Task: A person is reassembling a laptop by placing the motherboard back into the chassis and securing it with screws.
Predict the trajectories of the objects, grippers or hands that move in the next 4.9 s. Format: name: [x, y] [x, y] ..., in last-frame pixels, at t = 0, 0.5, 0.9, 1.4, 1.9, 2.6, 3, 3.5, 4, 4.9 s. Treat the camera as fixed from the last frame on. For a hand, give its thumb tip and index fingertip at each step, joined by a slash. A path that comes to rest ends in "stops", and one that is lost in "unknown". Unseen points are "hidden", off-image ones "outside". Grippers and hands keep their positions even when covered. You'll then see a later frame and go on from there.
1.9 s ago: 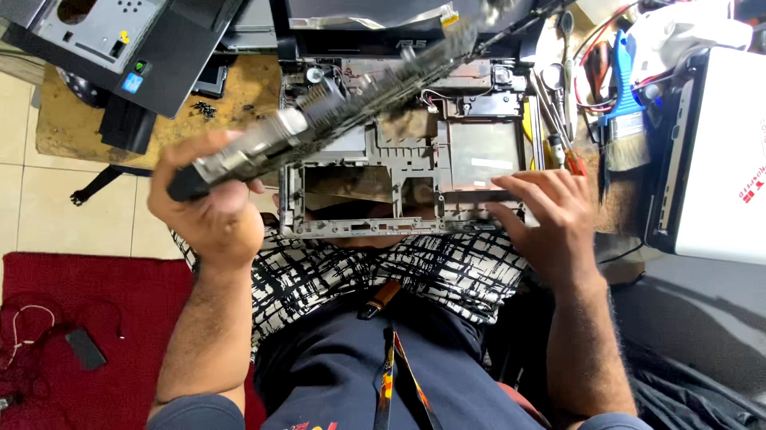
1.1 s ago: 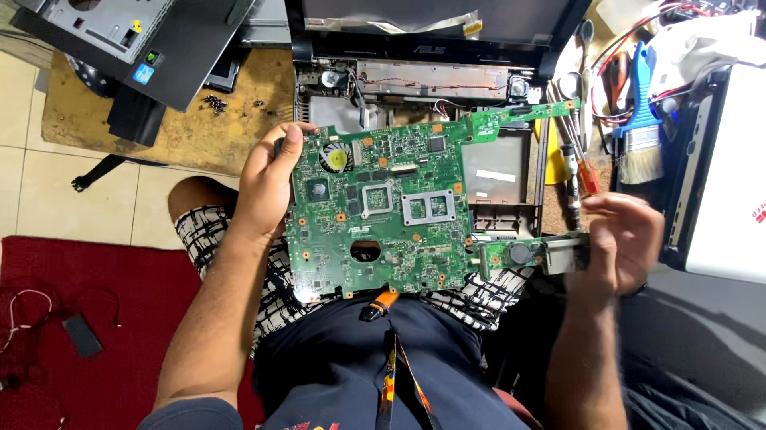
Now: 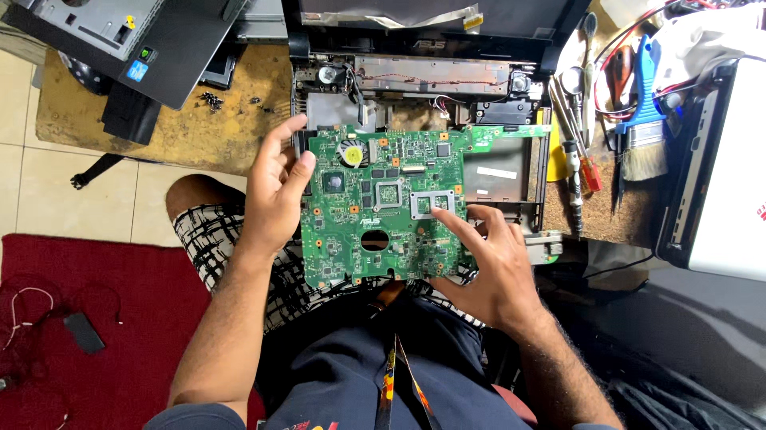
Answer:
green laptop motherboard: [385, 205] [382, 186] [382, 193] [380, 203] [406, 203] [411, 206] [405, 213] [404, 210] [399, 210] [389, 179]
black display cable with silver connector: [361, 113] [361, 113] [361, 113] [361, 113] [361, 113] [331, 74] [313, 52] stops
left hand: [310, 153]/[306, 120] [290, 146]/[276, 116] [289, 151]/[275, 119] [299, 153]/[290, 118] [318, 146]/[332, 129] [372, 86]/[372, 84] [327, 61]/[332, 56] [324, 60]/[328, 54] stops
right hand: [439, 281]/[437, 211] [526, 265]/[547, 255] [481, 242]/[478, 247] [403, 292]/[399, 260] [434, 249]/[402, 228] [434, 246]/[405, 232] [421, 297]/[395, 253] [404, 293]/[396, 257] [400, 293]/[364, 266] [380, 247]/[353, 235]

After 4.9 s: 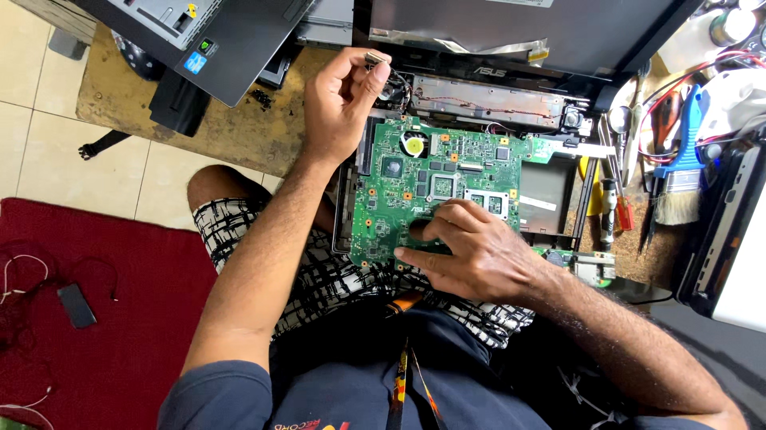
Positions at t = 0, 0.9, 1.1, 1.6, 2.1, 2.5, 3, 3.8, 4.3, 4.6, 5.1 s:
green laptop motherboard: [438, 197] [432, 189] [433, 183] [422, 183] [420, 186] [422, 185] [427, 183] [422, 180] stops
black display cable with silver connector: [373, 59] [374, 58] [373, 57] [373, 61] [381, 64] [407, 130] stops
left hand: [384, 71]/[388, 66] [382, 68]/[389, 64] [381, 67]/[388, 65] [378, 71]/[384, 63] [376, 72]/[378, 55] [367, 169]/[365, 145] [437, 219]/[425, 164] [502, 237]/[493, 195] [471, 268]/[509, 231] [470, 272]/[515, 219] [472, 268]/[513, 228]
right hand: [420, 264]/[396, 249] [411, 267]/[389, 243] [411, 254]/[390, 235] [401, 251]/[380, 234] [407, 243]/[376, 228] [461, 218]/[477, 178] [458, 219]/[478, 177] [506, 137]/[490, 115] [493, 130]/[499, 118] [506, 134]/[510, 118] [509, 121]/[490, 121]

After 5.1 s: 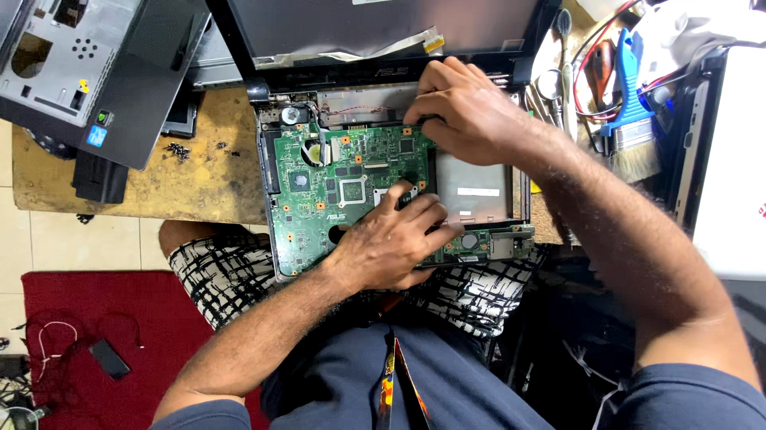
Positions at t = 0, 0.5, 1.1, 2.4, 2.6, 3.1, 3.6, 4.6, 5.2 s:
left hand: [429, 272]/[456, 226] [430, 279]/[451, 220] [445, 250]/[422, 202] [441, 236]/[427, 209] [448, 230]/[437, 185] [466, 195]/[482, 141] [490, 129]/[493, 125] [456, 226]/[475, 197] [398, 253]/[425, 240]
right hand: [425, 120]/[410, 122] [451, 103]/[429, 101] [416, 116]/[405, 110] [447, 110]/[429, 101] [493, 134]/[493, 113] [519, 155]/[505, 134] [516, 153]/[526, 117] [520, 192]/[524, 173] [464, 264]/[473, 242]

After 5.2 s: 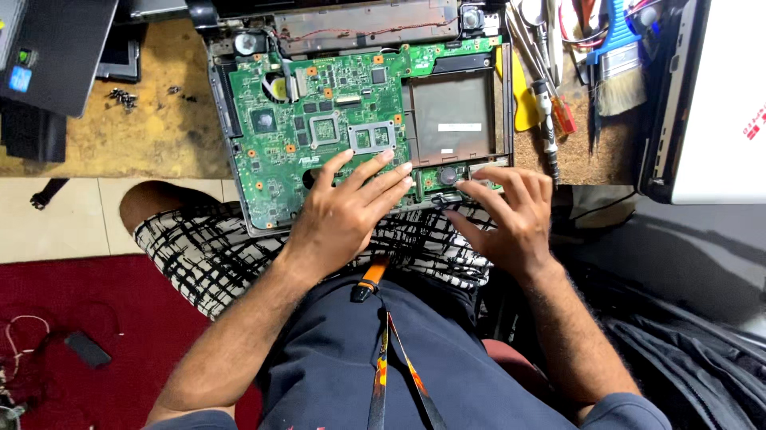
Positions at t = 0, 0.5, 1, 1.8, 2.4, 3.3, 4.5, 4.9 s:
left hand: [381, 202]/[409, 185] [392, 220]/[394, 191] [390, 203]/[390, 194] [407, 184]/[402, 181] [399, 186]/[399, 182] stops
right hand: [450, 209]/[458, 184] [424, 216]/[424, 207] [423, 201]/[424, 191] [420, 187]/[420, 172] [413, 181]/[412, 175] [409, 183]/[408, 183] stops

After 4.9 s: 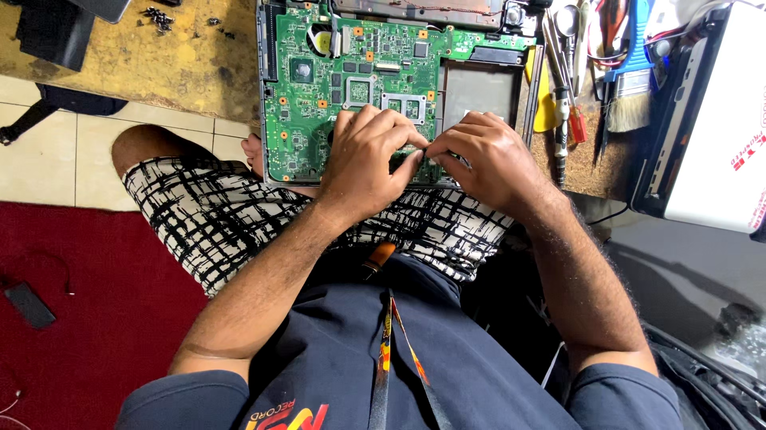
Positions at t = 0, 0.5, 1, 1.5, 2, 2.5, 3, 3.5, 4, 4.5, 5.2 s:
left hand: [421, 155]/[422, 151] [420, 156]/[420, 151] [446, 201]/[419, 156] [433, 176]/[423, 153] [437, 167]/[432, 161] [437, 164]/[433, 160] [435, 171]/[443, 178] [429, 171]/[445, 173] [431, 172]/[446, 176] [429, 171]/[448, 172] [414, 192]/[424, 172]
right hand: [436, 156]/[434, 157] [434, 154]/[433, 151] [430, 179]/[432, 147] [429, 198]/[434, 151] [452, 178]/[453, 178] [454, 163]/[455, 163] [466, 169]/[468, 167] [463, 174]/[467, 172] [462, 184]/[464, 166] [464, 180]/[465, 170] [548, 137]/[574, 116]

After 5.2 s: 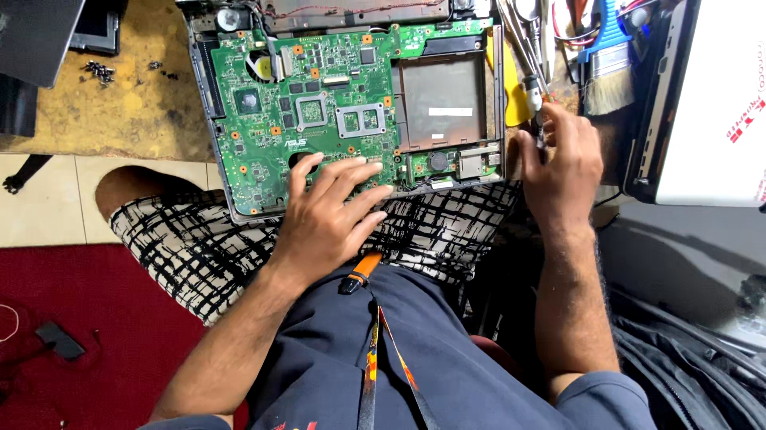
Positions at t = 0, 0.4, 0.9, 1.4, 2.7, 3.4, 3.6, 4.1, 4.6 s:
silver and black screwdriver: [536, 110] [562, 106] [478, 125] [465, 124] outside outside outside outside outside
left hand: [383, 212]/[390, 191] [354, 202]/[361, 193] [350, 205]/[364, 193] [175, 94]/[164, 75] [223, 49]/[222, 44] [226, 52]/[241, 39] [227, 54]/[240, 42] [224, 54]/[222, 26] [222, 53]/[210, 24]
right hand: [522, 133]/[544, 109] [567, 119]/[559, 101] [483, 138]/[489, 123] [468, 132]/[475, 116] outside outside [216, 3]/outside outside outside

